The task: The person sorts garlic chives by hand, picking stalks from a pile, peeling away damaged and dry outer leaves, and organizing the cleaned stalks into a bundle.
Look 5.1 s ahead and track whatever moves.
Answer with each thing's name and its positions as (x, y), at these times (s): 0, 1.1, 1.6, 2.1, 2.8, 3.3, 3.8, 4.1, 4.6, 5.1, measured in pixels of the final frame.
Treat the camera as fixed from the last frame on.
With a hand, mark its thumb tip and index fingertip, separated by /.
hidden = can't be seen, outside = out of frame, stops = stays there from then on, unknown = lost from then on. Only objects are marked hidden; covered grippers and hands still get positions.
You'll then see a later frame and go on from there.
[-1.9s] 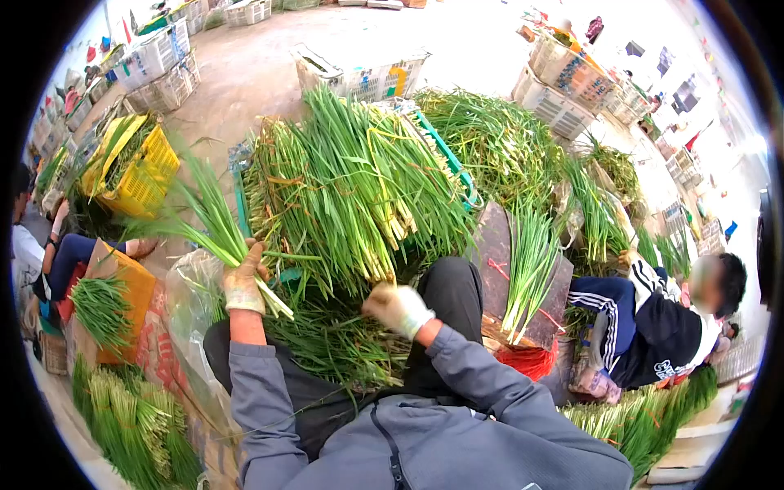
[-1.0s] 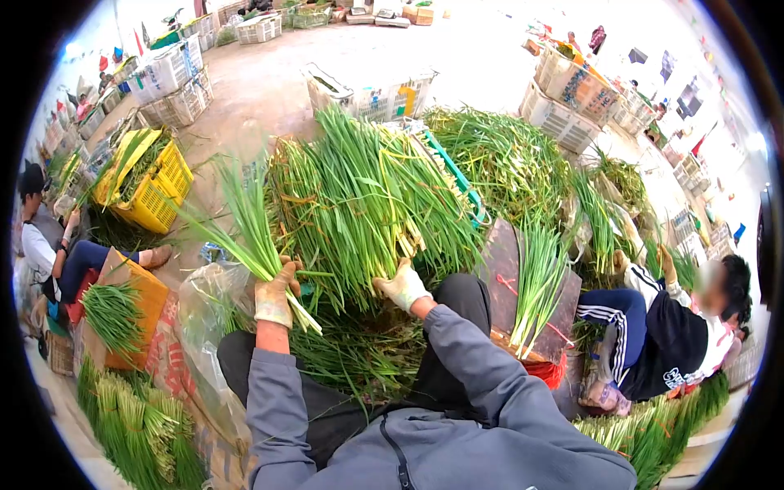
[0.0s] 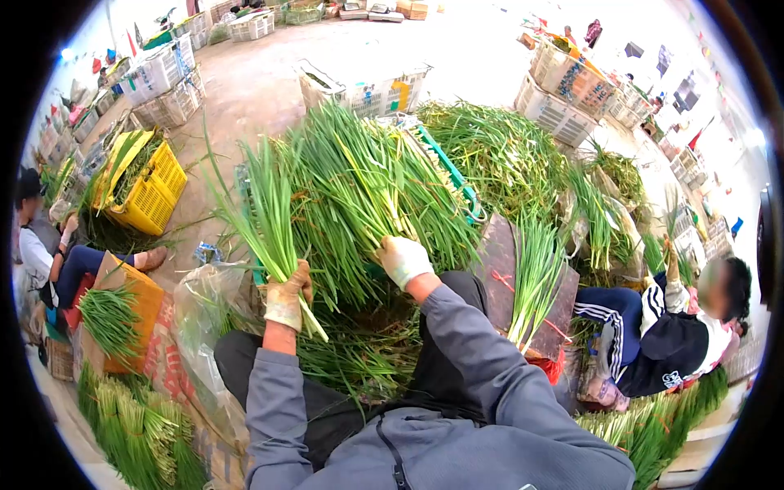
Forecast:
bunch of cleaned garlic chives: (274, 239) (280, 258) (301, 253) (302, 253) (248, 258) (250, 278) (255, 261) (249, 247) (324, 249) (300, 252)
left hand: (307, 264)/(304, 264) (311, 273)/(307, 268) (334, 281)/(325, 270) (335, 281)/(333, 276) (273, 266)/(274, 260) (282, 273)/(283, 271) (288, 272)/(285, 264) (287, 263)/(293, 252) (355, 285)/(346, 275) (334, 286)/(330, 279)
right hand: (373, 256)/(385, 250) (381, 277)/(377, 274) (339, 296)/(342, 289) (343, 295)/(348, 288) (370, 346)/(367, 341) (322, 314)/(328, 303) (333, 326)/(335, 318) (411, 261)/(422, 253) (367, 317)/(369, 308) (366, 280)/(360, 277)

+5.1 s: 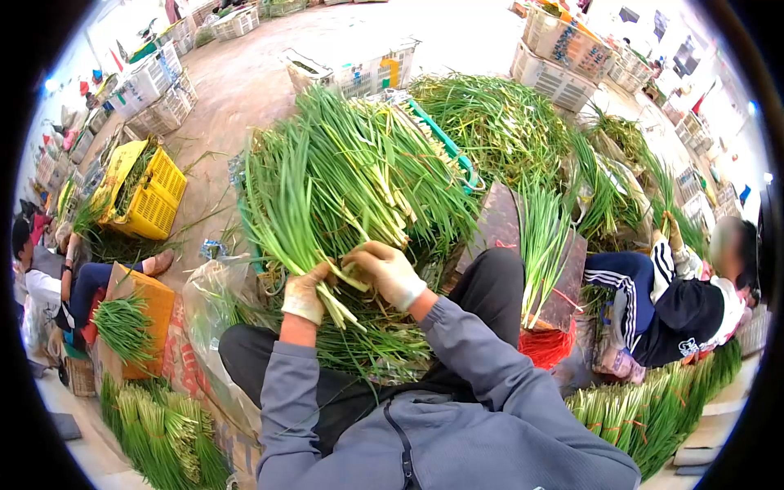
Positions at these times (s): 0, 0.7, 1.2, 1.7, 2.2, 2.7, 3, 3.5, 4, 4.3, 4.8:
bunch of cleaned garlic chives: (292, 235) (241, 237) (293, 235) (259, 237) (275, 236) (290, 235) (294, 236) (232, 244) (290, 227) (302, 224) (292, 232)
left hand: (327, 266)/(323, 259) (268, 256)/(274, 244) (335, 263)/(325, 260) (298, 265)/(288, 256) (308, 269)/(304, 252) (319, 262)/(320, 253) (329, 264)/(322, 255) (268, 254)/(261, 243) (334, 261)/(329, 253) (337, 254)/(330, 247) (333, 268)/(321, 252)
right hand: (355, 256)/(350, 255) (379, 234)/(393, 229) (346, 280)/(351, 289) (369, 311)/(379, 308) (326, 270)/(325, 269) (335, 283)/(332, 291) (336, 281)/(343, 280) (394, 327)/(401, 319) (373, 240)/(373, 237) (367, 293)/(363, 291) (379, 264)/(373, 243)

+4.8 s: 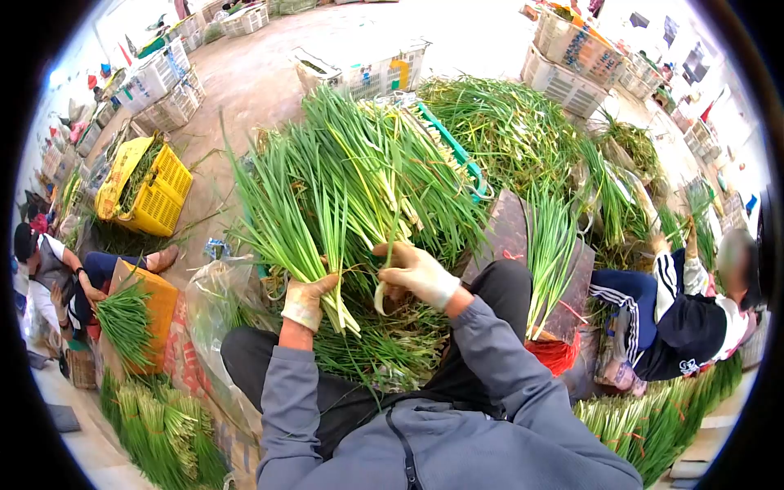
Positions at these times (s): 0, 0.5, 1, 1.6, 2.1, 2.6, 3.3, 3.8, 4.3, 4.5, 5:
bunch of cleaned garlic chives: (294, 243) (297, 247) (314, 243) (305, 248) (279, 259) (327, 213) (589, 240) (559, 243) stops
clump of loose chive leaf scraps: (376, 352) (376, 352) (376, 352) (376, 352) (376, 352) (376, 352) (376, 352) (376, 352) (364, 336) (363, 330) (376, 347)
left hand: (336, 277)/(323, 261) (333, 289)/(322, 270) (340, 293)/(331, 274) (330, 302)/(319, 284) (309, 305)/(309, 287) (342, 301)/(345, 282) (409, 332)/(402, 305) (375, 348)/(342, 346) (338, 331)/(329, 356) (331, 323)/(311, 340) (329, 327)/(322, 327)
right hand: (382, 277)/(377, 255) (425, 187)/(421, 185) (350, 242)/(354, 240) (372, 193)/(370, 188) (413, 353)/(412, 347) (337, 315)/(355, 272) (579, 262)/(590, 257) (514, 290)/(520, 261) (388, 357)/(385, 320) (393, 330)/(386, 292) (415, 300)/(418, 293)

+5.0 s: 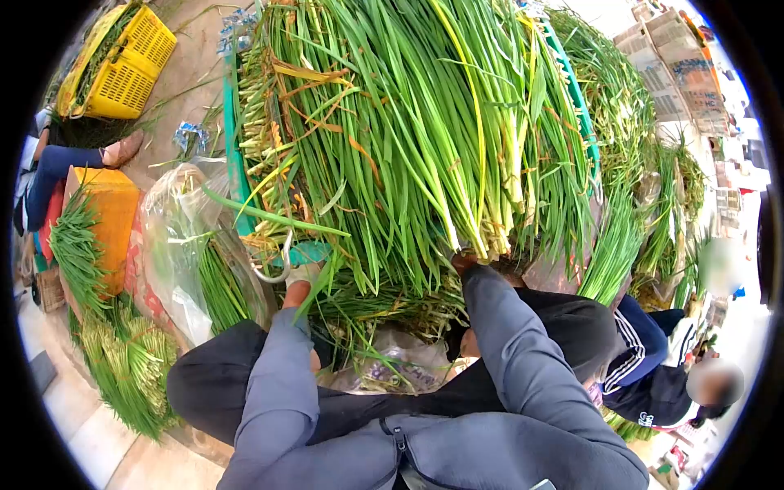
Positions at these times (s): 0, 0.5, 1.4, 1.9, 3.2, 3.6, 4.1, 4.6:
bunch of cleaned garlic chives: hidden hidden hidden hidden (469, 134) (409, 213) (474, 197) (277, 283)
clump of loose chive leaf scraps: (380, 300) (375, 295) (384, 384) hidden hidden hidden hidden hidden
left hand: (327, 268)/(317, 262) (353, 290)/(338, 291) (348, 427)/(377, 396) unknown
right hand: (441, 256)/(445, 245) (418, 293)/(421, 293) (421, 364)/(421, 355) unknown

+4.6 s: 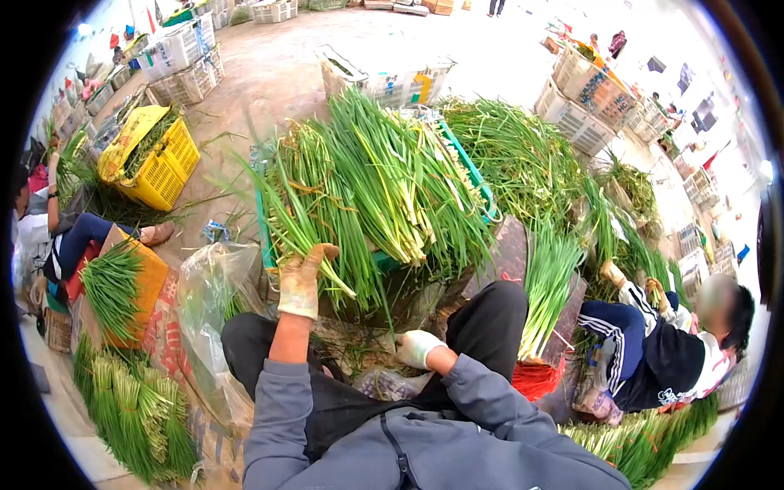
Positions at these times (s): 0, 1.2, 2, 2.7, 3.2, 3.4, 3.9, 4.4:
bunch of cleaned garlic chives: (294, 233) (316, 233) (315, 243) (269, 242) (324, 241) (289, 242) (289, 224) (258, 233)
left hand: (318, 247)/(328, 249) (343, 261)/(342, 266) (329, 265)/(341, 265) (313, 255)/(313, 247) (356, 279)/(347, 269) (331, 278)/(321, 267) (298, 250)/(300, 246) (282, 241)/(291, 239)
right hand: (389, 347)/(393, 341) (363, 282)/(363, 287) (345, 302)/(346, 302) (391, 259)/(402, 258) (370, 287)/(366, 289) (397, 276)/(391, 278) (367, 329)/(372, 324) (388, 199)/(394, 202)

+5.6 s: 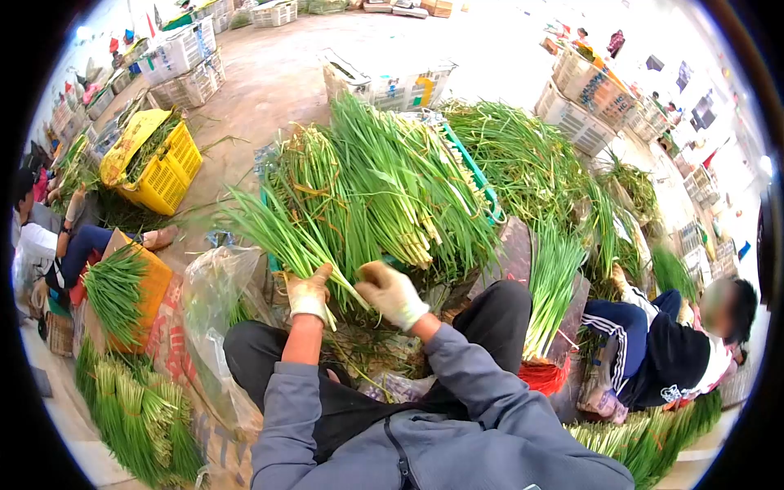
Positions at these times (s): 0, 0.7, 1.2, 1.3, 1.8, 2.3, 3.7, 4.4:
bunch of cleaned garlic chives: (284, 243) (239, 239) (266, 231) (271, 227) (293, 221) (287, 221) (359, 221) (351, 226)
left hand: (326, 267)/(314, 266) (271, 251)/(267, 251) (311, 257)/(304, 251) (318, 256)/(312, 249) (336, 251)/(332, 247) (331, 249)/(323, 240) (385, 249)/(375, 253) (371, 257)/(386, 256)
right hand: (359, 284)/(363, 271) (380, 363)/(381, 353) (397, 214)/(411, 201) (381, 223)/(394, 215) (417, 206)/(425, 203) (471, 144)/(455, 129) (391, 249)/(391, 250) (389, 278)/(381, 280)

